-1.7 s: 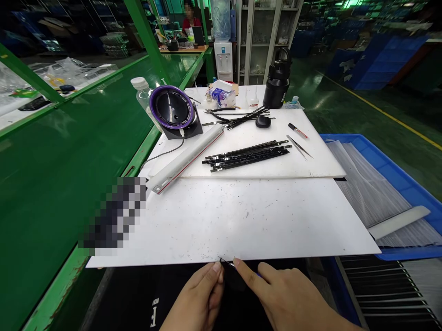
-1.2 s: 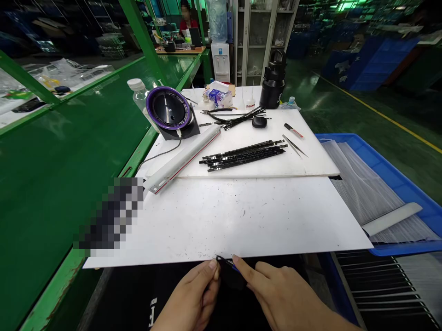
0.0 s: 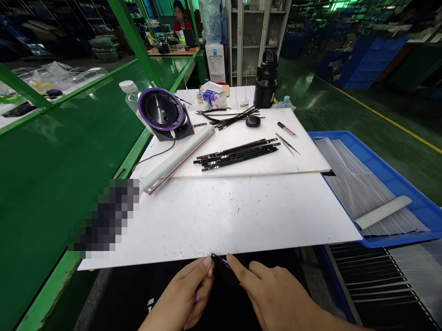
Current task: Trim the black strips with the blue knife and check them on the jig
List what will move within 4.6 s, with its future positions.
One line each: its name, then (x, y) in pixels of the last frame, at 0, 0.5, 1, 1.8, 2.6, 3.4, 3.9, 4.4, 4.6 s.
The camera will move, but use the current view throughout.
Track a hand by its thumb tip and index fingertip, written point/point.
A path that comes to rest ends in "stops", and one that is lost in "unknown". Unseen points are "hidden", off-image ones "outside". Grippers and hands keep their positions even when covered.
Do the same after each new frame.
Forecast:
blue craft knife: (228, 265) (243, 271) (238, 260) (236, 262) (235, 261) (238, 264) (238, 266) (236, 263) (235, 262)
thin black strip: (213, 261) (212, 262) (203, 272) (210, 261) stops
left hand: (210, 253)/(208, 285) (209, 252)/(203, 288) (205, 261)/(215, 279) (213, 252)/(210, 278) (210, 254)/(206, 281) stops
right hand: (252, 289)/(228, 258) (253, 299)/(228, 258) (257, 280)/(235, 252) (249, 289)/(220, 255) (247, 290)/(219, 254) (247, 290)/(219, 255) (246, 292)/(220, 255) (246, 285)/(221, 255) (246, 286)/(220, 255)

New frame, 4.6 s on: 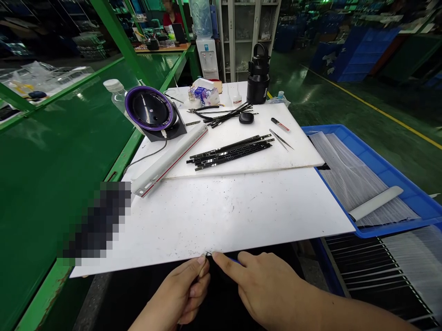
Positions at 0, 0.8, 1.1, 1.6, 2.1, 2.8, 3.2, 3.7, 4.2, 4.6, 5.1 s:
right hand: (241, 284)/(215, 255) (243, 289)/(214, 253) (244, 280)/(218, 250) (239, 289)/(215, 253) (239, 290)/(214, 252) (238, 291)/(213, 253) (237, 292)/(212, 253) (239, 292)/(213, 254) (241, 291)/(216, 255) (240, 293)/(214, 256) (236, 285)/(213, 253)

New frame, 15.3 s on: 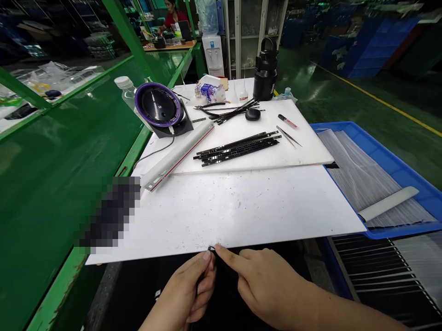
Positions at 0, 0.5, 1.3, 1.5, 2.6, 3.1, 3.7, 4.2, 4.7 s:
left hand: (209, 248)/(215, 272) (209, 250)/(208, 276) stops

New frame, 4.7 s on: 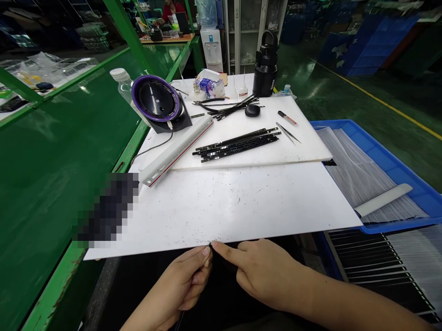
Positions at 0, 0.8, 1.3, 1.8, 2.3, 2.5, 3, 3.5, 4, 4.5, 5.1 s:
blue craft knife: (231, 248) (235, 247) (234, 247) (235, 249) (235, 248) (236, 247) (235, 247) (235, 248) (235, 248) (240, 240) (235, 249)
left hand: (210, 245)/(204, 269) (211, 242)/(213, 265) (210, 244)/(208, 268) (213, 243)/(209, 268) (213, 244)/(208, 269) (211, 244)/(207, 267) (211, 244)/(207, 266) (213, 243)/(207, 265) (213, 243)/(207, 266) (209, 249)/(217, 263) (211, 247)/(212, 267)
right hand: (241, 269)/(214, 244) (246, 267)/(219, 239) (246, 269)/(218, 242) (244, 270)/(217, 243) (245, 267)/(218, 241) (244, 268)/(219, 241) (243, 269)/(217, 241) (243, 269)/(218, 242) (243, 269)/(217, 242) (251, 264)/(226, 232) (245, 271)/(217, 243)

